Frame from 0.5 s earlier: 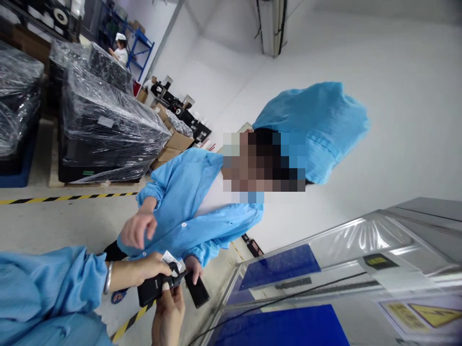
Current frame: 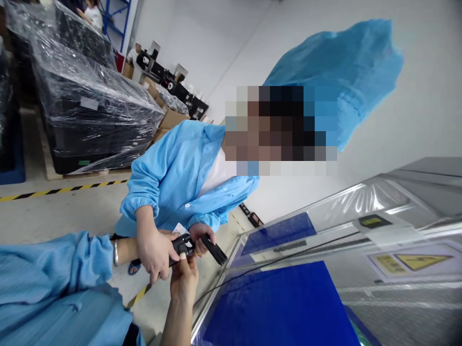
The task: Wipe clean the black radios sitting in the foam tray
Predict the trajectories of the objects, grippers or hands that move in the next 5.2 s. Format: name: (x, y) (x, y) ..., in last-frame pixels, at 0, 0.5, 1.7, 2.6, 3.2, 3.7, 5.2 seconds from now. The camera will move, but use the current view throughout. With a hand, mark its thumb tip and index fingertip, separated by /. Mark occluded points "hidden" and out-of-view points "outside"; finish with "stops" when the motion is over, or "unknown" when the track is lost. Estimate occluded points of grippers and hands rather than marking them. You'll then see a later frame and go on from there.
black handheld radio: (180, 248) outside stops
white barcode label sheet: hidden hidden (163, 266) (159, 266) (161, 271) (155, 299) outside
right hand: (185, 253)/(187, 246) (194, 248)/(191, 242) (174, 283)/(167, 276) (174, 281)/(162, 273) (162, 283)/(157, 281) (146, 308)/(139, 310) outside

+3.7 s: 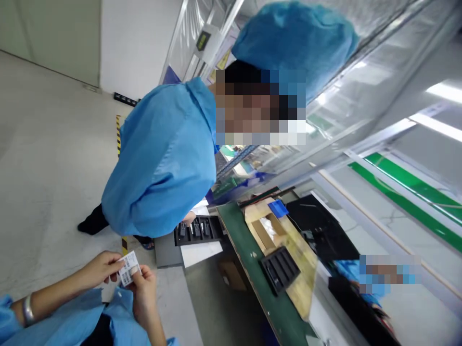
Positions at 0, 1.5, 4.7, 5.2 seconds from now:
white barcode label sheet: (129, 268) (233, 263) (221, 227) (221, 227)
left hand: (130, 263)/(124, 272) (218, 264)/(209, 271) (192, 291)/(190, 300) unknown
right hand: (134, 268)/(132, 272) (227, 266)/(225, 270) (220, 252)/(214, 241) (234, 268)/(233, 261)

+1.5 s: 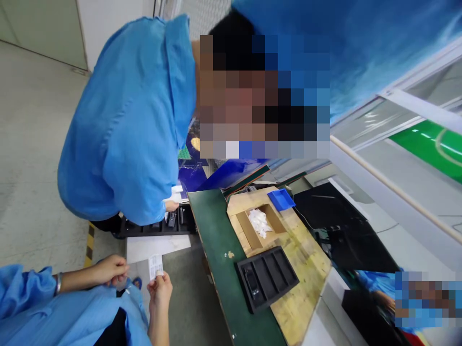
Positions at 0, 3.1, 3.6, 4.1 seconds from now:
white barcode label sheet: (156, 267) (175, 217) stops
left hand: (133, 268)/(124, 275) (114, 296)/(108, 308) unknown
right hand: (159, 269)/(158, 275) (172, 249)/(170, 235) (183, 271)/(184, 261) outside/(197, 336)

